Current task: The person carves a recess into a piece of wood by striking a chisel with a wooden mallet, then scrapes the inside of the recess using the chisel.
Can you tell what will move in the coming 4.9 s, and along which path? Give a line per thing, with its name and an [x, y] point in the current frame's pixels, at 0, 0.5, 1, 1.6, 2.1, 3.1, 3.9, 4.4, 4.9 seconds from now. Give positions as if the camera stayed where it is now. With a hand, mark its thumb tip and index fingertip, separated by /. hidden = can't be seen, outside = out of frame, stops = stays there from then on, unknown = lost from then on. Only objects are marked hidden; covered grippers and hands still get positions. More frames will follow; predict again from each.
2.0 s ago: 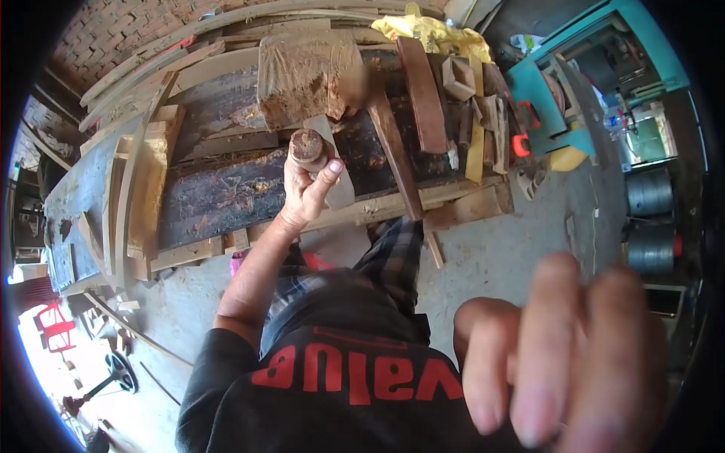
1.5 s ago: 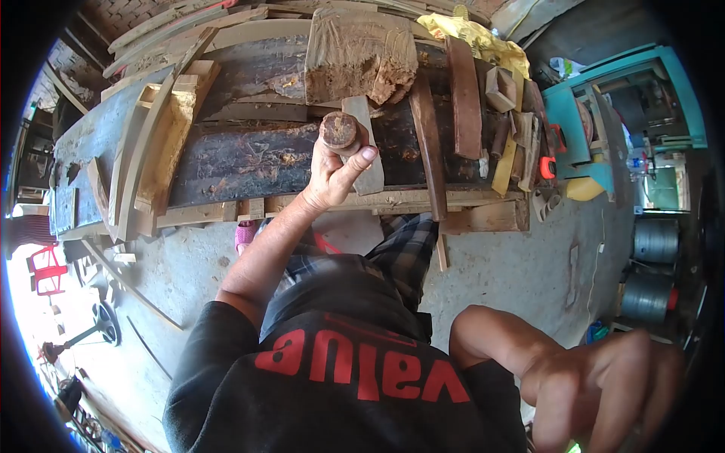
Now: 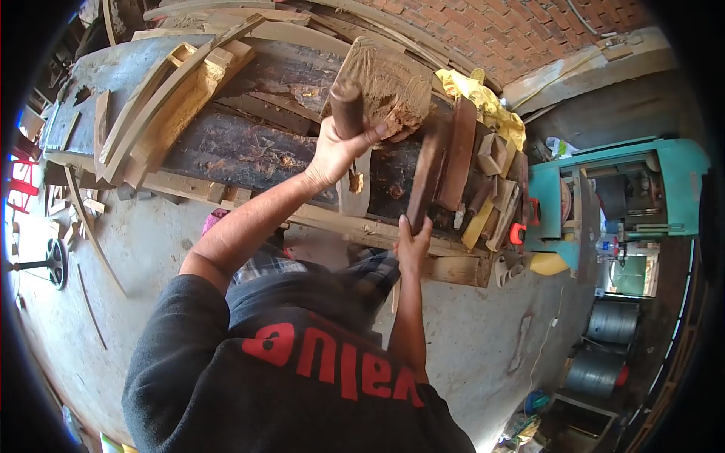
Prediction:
wooden-handled chisel: [349, 119] [411, 224] [408, 218] [365, 120] [411, 209] [411, 208] [425, 200] [430, 204] [417, 208]
wooden club mallet: [427, 176] [528, 323] [463, 275] [474, 267] [524, 319] [499, 278] [473, 275] [529, 315] [481, 294]
left hand: [386, 133]/[366, 135] [411, 229]/[411, 211] [412, 220]/[405, 204] [398, 140]/[388, 141] [412, 213]/[409, 196] [413, 214]/[411, 200] [427, 209]/[423, 196] [428, 211]/[425, 195] [417, 212]/[418, 198]
right hand: [406, 218]/[424, 214] [457, 293]/[482, 281] [420, 298]/[446, 287] [418, 291]/[443, 270] [443, 308]/[476, 281] [440, 301]/[460, 273] [441, 298]/[456, 281] [469, 317]/[489, 291] [429, 307]/[454, 293]

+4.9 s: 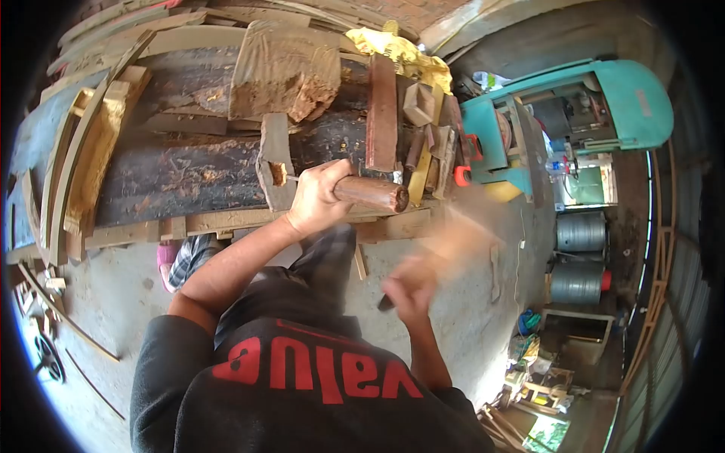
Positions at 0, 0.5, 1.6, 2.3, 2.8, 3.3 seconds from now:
wooden-handled chisel: [349, 189] [347, 190] [341, 204] [347, 221] [348, 216] [349, 214]
wooden club mallet: [439, 256] [420, 242] [408, 242] [480, 270] [489, 328] [413, 269]
left hand: [351, 193]/[347, 179] [348, 197]/[345, 183] [339, 206]/[334, 191] [343, 229]/[342, 213] stops
right hand: [390, 284]/[411, 263] [384, 288]/[410, 258] [371, 280]/[391, 256] [412, 289]/[442, 251] [411, 316]/[434, 286] [376, 292]/[390, 274]

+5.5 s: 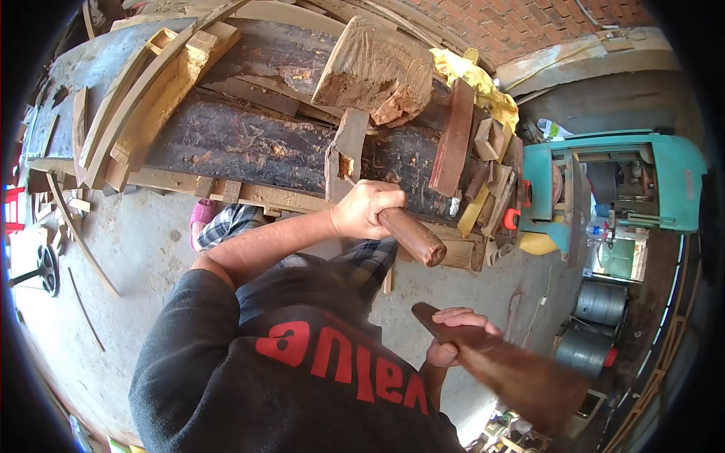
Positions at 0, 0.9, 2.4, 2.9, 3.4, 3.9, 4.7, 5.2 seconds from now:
wooden-handled chisel: [395, 221] [394, 210] [387, 242] [383, 248] [377, 238] [371, 234] [374, 251] [374, 237]
wooden club mallet: [504, 367] [439, 277] [429, 291] [438, 301] [413, 297] [454, 316] [433, 279] [443, 292]
left hand: [401, 230]/[397, 209] [389, 218]/[389, 197] [399, 248]/[398, 233] [384, 253]/[392, 243] [387, 247]/[385, 229] [385, 246]/[377, 226] [377, 256]/[374, 241] [386, 250]/[379, 232]
right hand: [437, 346]/[484, 319] [397, 293]/[421, 278] [388, 313]/[415, 297] [395, 313]/[423, 299] [387, 322]/[415, 304] [379, 316]/[407, 297] [391, 302]/[422, 285] [387, 310]/[413, 297]

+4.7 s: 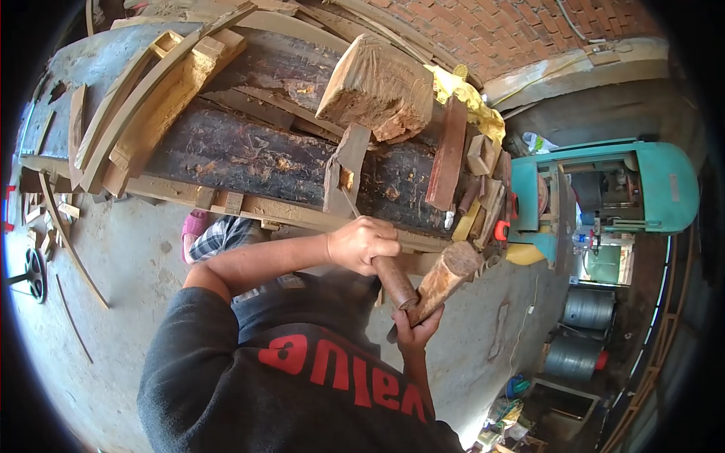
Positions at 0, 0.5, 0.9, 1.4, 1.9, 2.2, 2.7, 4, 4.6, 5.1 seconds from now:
wooden-handled chisel: [383, 263] [384, 249] [407, 241] [381, 275] [380, 268] [396, 264] [396, 256] [389, 270] stops
wooden club mallet: [437, 288] [448, 299] [458, 309] [458, 306] [461, 338] [467, 335] [435, 312] [443, 386] [464, 372] [416, 324]
left hand: [386, 268]/[384, 252] [395, 261]/[389, 244] [406, 251]/[405, 236] [393, 280]/[382, 264] [388, 270]/[383, 256] [400, 268]/[400, 253] [400, 262]/[399, 246] [399, 276]/[391, 261] [398, 278]/[390, 263] [394, 272]/[392, 260]
right hand: [399, 311]/[426, 294] [395, 319]/[420, 305] [396, 312]/[407, 316] [402, 318]/[414, 318] [397, 331]/[408, 329] [402, 332]/[414, 327] [394, 328]/[415, 315] [391, 331]/[400, 327] [397, 337]/[418, 328] [384, 315]/[397, 306]

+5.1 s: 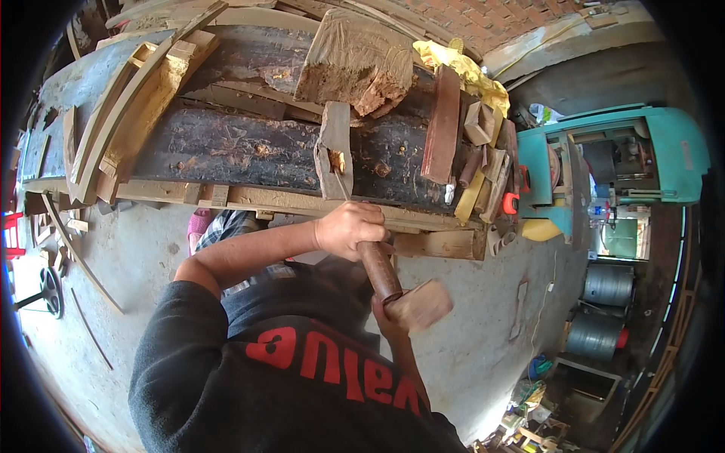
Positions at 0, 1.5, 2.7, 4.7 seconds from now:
wooden club mallet: [415, 309] [406, 300] [412, 293] [416, 297]
left hand: [381, 253]/[376, 238] [392, 250]/[379, 233] [394, 245]/[381, 232] [377, 255]/[372, 242]
right hand: [379, 300]/[393, 290] [376, 309]/[393, 307] [378, 308]/[392, 307] [379, 296]/[388, 301]

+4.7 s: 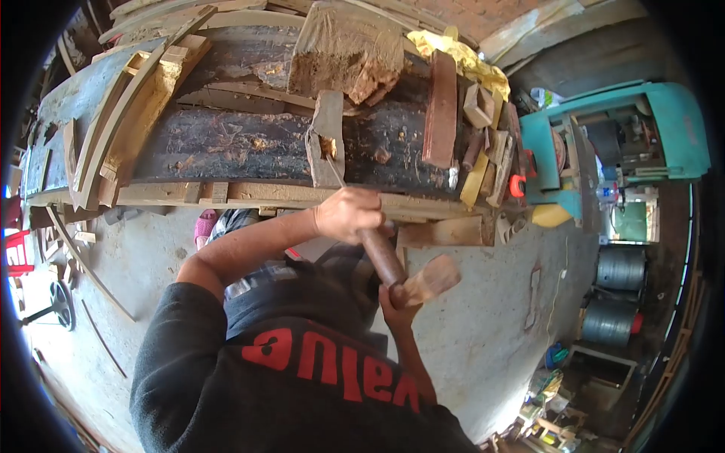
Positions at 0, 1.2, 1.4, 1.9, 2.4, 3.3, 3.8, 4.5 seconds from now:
wooden-handled chisel: [370, 237] [372, 230] [373, 229] [371, 221] [374, 211] [362, 216] [360, 222] [355, 231]
wooden club mallet: [424, 284] [473, 361] [442, 277] [455, 353] [454, 286] [460, 343] [423, 282] [453, 293]
left hand: [380, 240]/[373, 227] [386, 233]/[375, 217] [383, 232]/[373, 217] [382, 223]/[372, 210] [376, 214]/[376, 200] [372, 222]/[364, 204] [368, 224]/[361, 210] [360, 234]/[361, 220]
right hand: [385, 285]/[395, 290] [402, 308]/[422, 303] [390, 295]/[400, 300] [392, 299]/[409, 300] [396, 297]/[411, 293] [378, 307]/[398, 292] [385, 286]/[393, 293] [391, 300]/[405, 302]

